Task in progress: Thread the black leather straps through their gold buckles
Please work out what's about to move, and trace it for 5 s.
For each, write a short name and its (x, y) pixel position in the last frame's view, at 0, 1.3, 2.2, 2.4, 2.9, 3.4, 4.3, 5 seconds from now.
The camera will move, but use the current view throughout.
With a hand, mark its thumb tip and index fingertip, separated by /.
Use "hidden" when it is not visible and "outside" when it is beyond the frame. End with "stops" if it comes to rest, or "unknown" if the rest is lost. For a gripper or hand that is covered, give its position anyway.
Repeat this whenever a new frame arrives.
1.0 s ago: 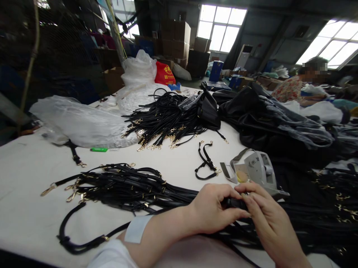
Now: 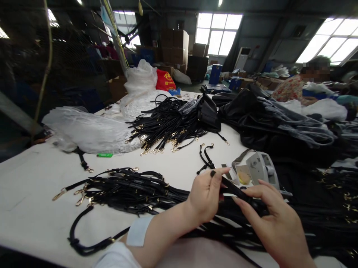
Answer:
black leather strap with gold buckle: (238, 192) (228, 196) (237, 198) (234, 190) (234, 182) (234, 194) (236, 209) (239, 210)
left hand: (219, 172)/(228, 170) (211, 195)/(207, 190) (224, 202)/(223, 200) (218, 186)/(219, 183) (211, 176)/(206, 171) (221, 193)/(218, 187) (236, 219)/(234, 208) (237, 219)/(235, 207)
right hand: (237, 199)/(242, 198) (274, 193)/(243, 200) (251, 210)/(242, 207) (242, 212)/(235, 205) (257, 199)/(246, 198) (259, 199)/(237, 197) (240, 207)/(243, 224) (243, 208)/(253, 230)

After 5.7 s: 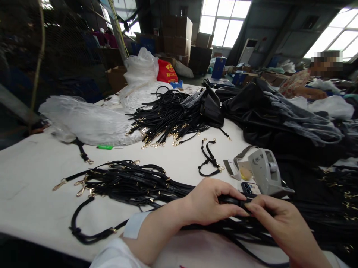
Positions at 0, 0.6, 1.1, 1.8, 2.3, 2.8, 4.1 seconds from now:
black leather strap with gold buckle: (242, 204) (242, 207) (242, 201) (244, 202) (241, 198) (246, 191) (249, 194)
left hand: (250, 217)/(248, 202) (261, 223)/(247, 210) (245, 210)/(243, 199) (256, 218)/(253, 201) (250, 210)/(246, 198) (222, 170)/(217, 169) (236, 202)/(245, 198)
right hand: (245, 203)/(254, 221) (244, 197)/(250, 218) (248, 203)/(254, 220) (250, 204)/(252, 220) (245, 200)/(246, 213) (249, 218)/(250, 222) (278, 207)/(272, 205)

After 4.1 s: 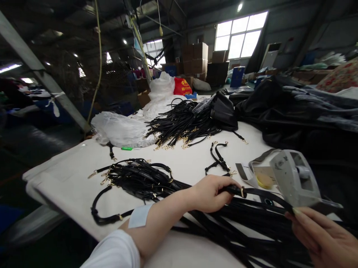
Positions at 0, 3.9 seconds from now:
black leather strap with gold buckle: (252, 192) (200, 229)
right hand: (294, 213)/(290, 213) (220, 253)/(208, 247)

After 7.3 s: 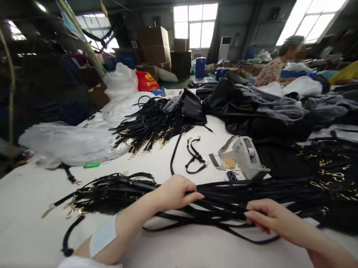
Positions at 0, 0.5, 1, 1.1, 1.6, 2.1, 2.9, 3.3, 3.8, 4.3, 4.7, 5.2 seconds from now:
long black leather strap: (224, 206) (205, 176) (207, 210) (215, 202) (200, 198) (209, 202) (216, 201) (219, 193) (234, 190) (236, 192) (234, 193) (238, 196)
short black strap with gold buckle: (190, 172) (190, 172) (190, 172) (190, 172) (190, 172) (200, 168) (182, 178) (183, 186) (222, 190) (224, 190) (226, 194) (231, 200)
left hand: (202, 198)/(188, 203) (119, 172)/(104, 183) (200, 213)/(193, 220) (211, 213)/(207, 219) (193, 205)/(189, 210) (203, 171)/(201, 165) (191, 162)/(186, 158) (203, 174)/(199, 173) (237, 193)/(228, 193) (234, 185)/(228, 192) (235, 188)/(230, 198) (246, 206)/(235, 209)

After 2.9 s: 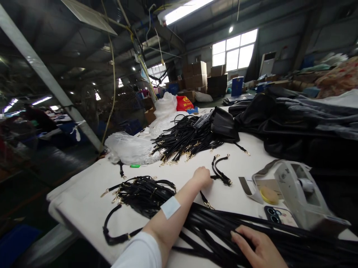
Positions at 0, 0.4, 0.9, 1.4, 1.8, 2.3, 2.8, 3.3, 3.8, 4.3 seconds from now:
long black leather strap: (238, 234) (243, 225) (263, 225) (266, 229) (264, 231) (272, 239) (266, 220) (280, 230) stops
short black strap with gold buckle: (203, 195) (200, 204) (240, 221) (245, 223) (248, 230) (254, 241) (244, 219) (249, 223) (246, 220) (245, 221)
left hand: (213, 179)/(209, 174) (223, 194)/(220, 192) (256, 221)/(249, 223) (255, 212)/(251, 223) (260, 218)/(254, 233) (279, 253)/(262, 253) (253, 225)/(259, 229) (256, 227)/(253, 230) (255, 226)/(250, 227) (253, 227)/(250, 229)
right hand: (232, 232)/(238, 249) (243, 225)/(241, 233) (265, 226)/(257, 231) (269, 228)/(264, 245) (265, 229)/(259, 229) (270, 230)/(266, 210) (272, 224)/(267, 215) (283, 231)/(270, 223) (278, 227)/(278, 224) (274, 227)/(275, 230)

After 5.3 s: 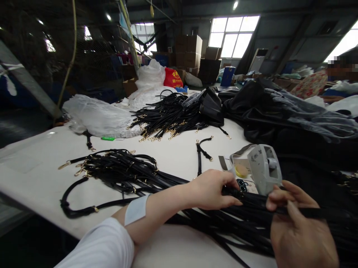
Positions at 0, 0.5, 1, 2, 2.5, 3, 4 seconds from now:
long black leather strap: (268, 203) (256, 200) (245, 198) (250, 202) (247, 208) (243, 197) (247, 195)
left hand: (241, 206)/(237, 193) (251, 212)/(244, 198) (252, 214)/(246, 198) (248, 218)/(245, 201) (249, 198)/(227, 197) (236, 176)/(223, 190) (247, 210)/(248, 203)
right hand: (291, 199)/(285, 187) (261, 198)/(256, 205) (248, 197)/(244, 206) (249, 206)/(248, 194) (238, 206)/(238, 202) (244, 208)/(246, 202) (248, 207)/(242, 185)

